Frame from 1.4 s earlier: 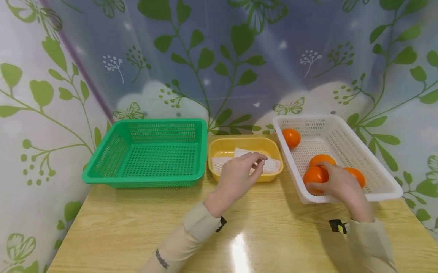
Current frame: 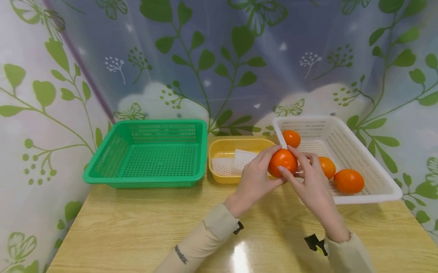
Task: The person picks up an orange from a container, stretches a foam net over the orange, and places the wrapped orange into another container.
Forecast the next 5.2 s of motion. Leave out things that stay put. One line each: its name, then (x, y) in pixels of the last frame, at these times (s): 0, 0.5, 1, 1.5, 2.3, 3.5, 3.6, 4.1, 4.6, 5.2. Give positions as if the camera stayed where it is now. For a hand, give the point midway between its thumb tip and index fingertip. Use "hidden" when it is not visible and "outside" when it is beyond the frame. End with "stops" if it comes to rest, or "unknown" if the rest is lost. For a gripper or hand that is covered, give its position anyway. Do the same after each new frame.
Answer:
orange: (283, 164) (265, 169) (248, 183) (240, 196) (237, 204) stops
white foam net: (246, 160) (246, 160) (246, 160) (246, 160) (246, 160) (246, 160) (246, 160) (245, 159) (245, 151) (247, 153)
left hand: (280, 161) (267, 167) (249, 180) (239, 192) (238, 199) (238, 200) (238, 200) (237, 201) (236, 186) (232, 166)
right hand: (280, 157) (270, 163) (251, 179) (241, 191) (238, 199) (248, 162) (249, 162) (253, 155) (255, 154) (255, 161)

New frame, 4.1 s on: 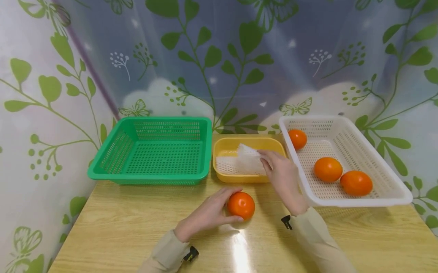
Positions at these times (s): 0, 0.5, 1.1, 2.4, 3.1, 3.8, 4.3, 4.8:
white foam net: (252, 160) (254, 153) (257, 155) (259, 177) (249, 181) (250, 188) (245, 201) (241, 203)
left hand: (241, 200) (241, 185) (236, 165) (244, 166) (245, 174) (242, 175) (234, 186) (231, 189)
right hand: (258, 154) (260, 153) (260, 161) (255, 170) (252, 175) (256, 176) (254, 188) (251, 193)

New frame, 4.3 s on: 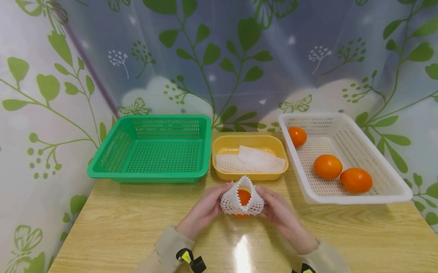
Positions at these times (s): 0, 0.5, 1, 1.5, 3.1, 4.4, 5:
orange: (242, 203) (241, 203) (241, 203) (240, 201) (237, 188) (239, 182) (248, 177)
white foam net: (242, 199) (240, 203) (240, 204) (240, 203) (237, 189) (239, 185) (248, 180)
left hand: (234, 184) (231, 187) (229, 187) (230, 187) (233, 178) (233, 172) (238, 167)
right hand: (253, 186) (251, 191) (251, 194) (251, 190) (250, 176) (242, 180) (251, 171)

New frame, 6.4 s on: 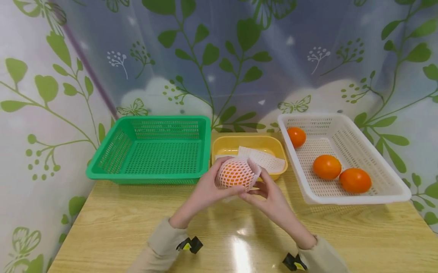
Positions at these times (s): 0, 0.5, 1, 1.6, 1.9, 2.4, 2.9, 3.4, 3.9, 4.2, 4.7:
orange: (235, 174) (208, 152) (184, 143) (187, 158) stops
orange: (355, 180) (355, 180) (355, 180) (355, 180) (355, 180) (355, 180) (355, 180) (352, 180) (353, 178) (352, 168) (323, 164)
white foam net: (238, 174) (210, 152) (186, 142) (189, 156) (190, 157) (189, 158) (184, 160) stops
left hand: (239, 171) (213, 150) (188, 141) (189, 154) (190, 153) (189, 148) (196, 143) (215, 150) (231, 162) (237, 167) (249, 171)
right hand: (243, 175) (251, 166) (267, 163) (277, 161) (283, 160) (313, 153) (342, 162) (342, 168) (345, 172) (344, 165) (316, 163)

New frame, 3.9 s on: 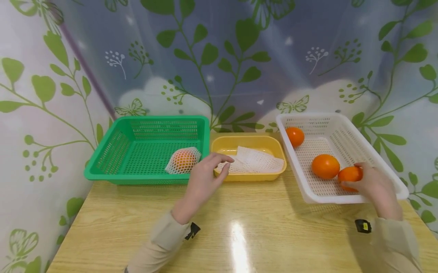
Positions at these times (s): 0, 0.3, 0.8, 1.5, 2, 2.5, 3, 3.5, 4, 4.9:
orange: (351, 177) (351, 168) (323, 163) (269, 176) (260, 177) (254, 180) (246, 193) (242, 198) (239, 200) (239, 201)
left hand: (230, 162) (237, 167) (248, 170) (266, 171) (262, 173) (254, 176) (248, 187) (244, 194) stops
right hand: (343, 172) (342, 164) (314, 162) (263, 180) (254, 178) (258, 178) (248, 191) (243, 196) (241, 197) (247, 162)

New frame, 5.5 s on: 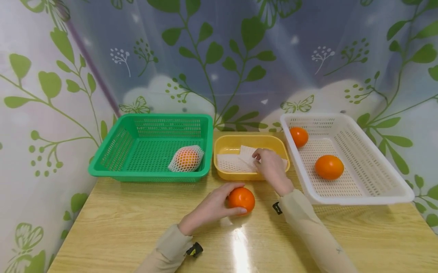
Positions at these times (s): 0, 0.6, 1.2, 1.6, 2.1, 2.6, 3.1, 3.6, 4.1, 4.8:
white foam net: (255, 157) (255, 147) (254, 149) (254, 155) (252, 158) (245, 159) (245, 178) (255, 182) (247, 183) (242, 196)
left hand: (244, 194) (245, 192) (236, 164) (234, 160) (230, 158) (231, 156) (241, 164) (244, 168) (241, 167) (234, 179)
right hand: (253, 158) (253, 146) (265, 144) (267, 149) (267, 153) (261, 155) (247, 168) (249, 172) (251, 172) (253, 181)

